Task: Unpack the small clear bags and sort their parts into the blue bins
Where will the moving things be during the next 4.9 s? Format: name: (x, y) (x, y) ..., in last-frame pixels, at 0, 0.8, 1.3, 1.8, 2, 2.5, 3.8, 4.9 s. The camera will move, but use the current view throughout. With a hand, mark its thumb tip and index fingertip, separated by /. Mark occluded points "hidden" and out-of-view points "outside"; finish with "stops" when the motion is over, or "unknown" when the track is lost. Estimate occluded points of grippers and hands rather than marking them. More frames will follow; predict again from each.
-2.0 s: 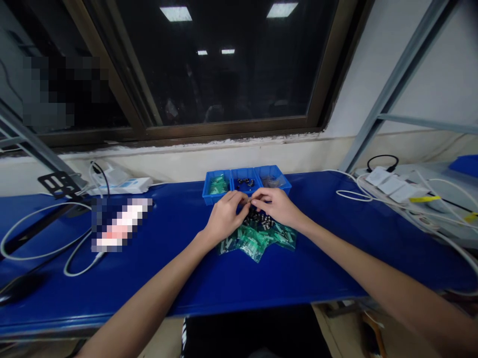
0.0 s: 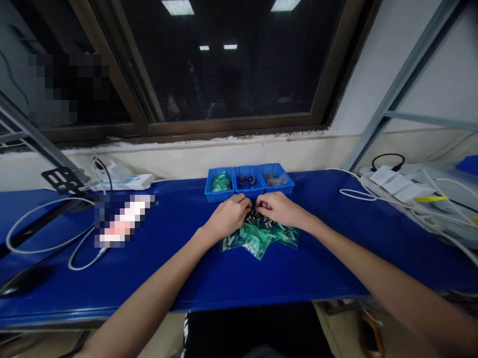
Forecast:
left hand: (249, 208)/(250, 210) (247, 201)/(253, 198) (253, 204)/(252, 203) (250, 200)/(251, 200) (248, 201)/(252, 199) (254, 204)/(252, 206) (241, 221)/(244, 210) (244, 213)/(237, 212)
right hand: (259, 210)/(259, 212) (253, 203)/(254, 206) (255, 198)/(253, 201) (254, 203)/(254, 204) (253, 202)/(255, 205) (254, 199)/(255, 201) (252, 208)/(249, 210) (251, 207)/(249, 209)

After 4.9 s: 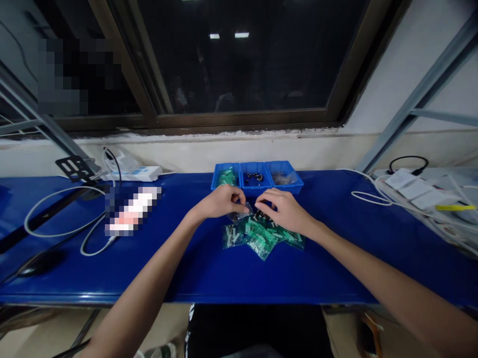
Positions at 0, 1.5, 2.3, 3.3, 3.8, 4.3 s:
small clear bag: (241, 212) (257, 194) stops
left hand: (250, 210)/(243, 208) (255, 198)/(260, 190) (256, 195)/(259, 193) (255, 193)/(256, 191) (258, 201)/(257, 188) (256, 194)/(256, 195)
right hand: (257, 205)/(256, 207) (262, 197)/(259, 197) (265, 193)/(261, 186) (261, 194)/(260, 189) (262, 191)/(266, 197) (263, 193)/(259, 195)

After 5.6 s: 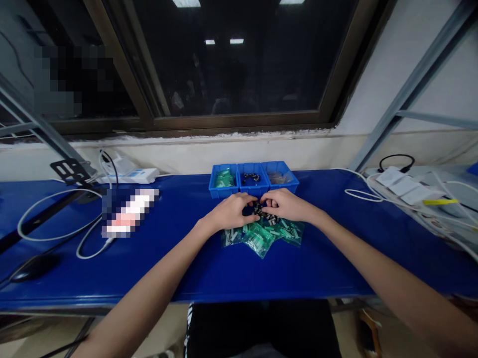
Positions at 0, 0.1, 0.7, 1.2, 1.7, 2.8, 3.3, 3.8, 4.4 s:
left hand: (260, 218)/(260, 202) (259, 217)/(260, 202) (253, 203)/(258, 201) (255, 195)/(253, 197) (259, 195)/(253, 196) (255, 200)/(255, 197) (257, 198)/(256, 199) stops
right hand: (262, 210)/(261, 208) (262, 210)/(262, 210) (261, 207)/(260, 205) (255, 203)/(257, 204) (255, 201)/(256, 203) (258, 196)/(256, 195) (258, 200)/(256, 201) (257, 196)/(260, 204) (259, 198)/(255, 197)

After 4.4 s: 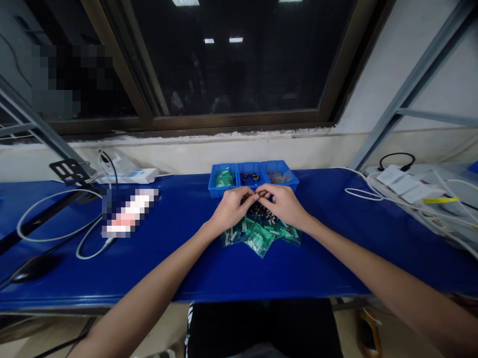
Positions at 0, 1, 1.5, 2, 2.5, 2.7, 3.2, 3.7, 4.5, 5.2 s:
small clear bag: hidden hidden hidden hidden hidden hidden hidden (233, 208) (249, 194) (254, 196)
left hand: (258, 195)/(256, 202) (250, 199)/(249, 197) (252, 198)/(254, 194) (255, 196)/(256, 194) (254, 192)/(256, 193) (255, 193)/(256, 197) (249, 196)/(250, 195) (230, 211)/(239, 201) (248, 197)/(254, 191) (252, 198)/(253, 200)
right hand: (259, 198)/(255, 196) (257, 200)/(249, 197) (259, 197)/(253, 198) (260, 196)/(255, 199) (258, 196)/(257, 200) (257, 194)/(257, 195) (264, 181)/(259, 173) (255, 208)/(252, 211) (255, 198)/(253, 199) (257, 197)/(257, 202)

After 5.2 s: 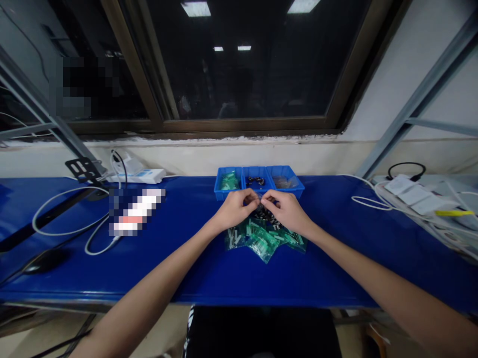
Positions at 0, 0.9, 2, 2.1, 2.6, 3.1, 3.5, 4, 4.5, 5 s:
small clear bag: (259, 200) (259, 202) (259, 196) (260, 197) (260, 197) (258, 199) (258, 199) (260, 195) (270, 182) (281, 185)
left hand: (257, 202)/(258, 204) (256, 200)/(258, 205) (256, 196)/(257, 197) (256, 196)/(258, 195) (252, 199)/(260, 193) (256, 203)/(261, 195) (257, 198)/(252, 200) (257, 204)/(258, 197) (254, 196)/(257, 185) (252, 205)/(258, 205)
right hand: (263, 201)/(263, 206) (260, 204)/(260, 207) (260, 202)/(260, 197) (260, 201)/(261, 202) (262, 198)/(266, 204) (262, 201)/(263, 201) (261, 203)/(259, 205) (263, 199)/(264, 206) (275, 186)/(272, 187) (277, 189)/(273, 189)

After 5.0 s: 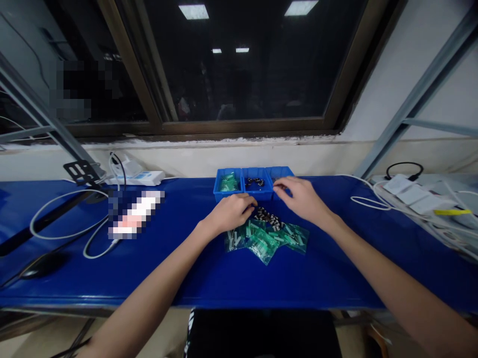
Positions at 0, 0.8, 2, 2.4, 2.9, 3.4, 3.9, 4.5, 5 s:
right hand: (276, 190)/(272, 190) (263, 209)/(258, 215) (264, 205)/(254, 202) (261, 202)/(259, 203) (261, 202)/(260, 205) (262, 199)/(262, 207) (262, 203)/(256, 203) (261, 202)/(258, 204) (262, 201)/(261, 206)

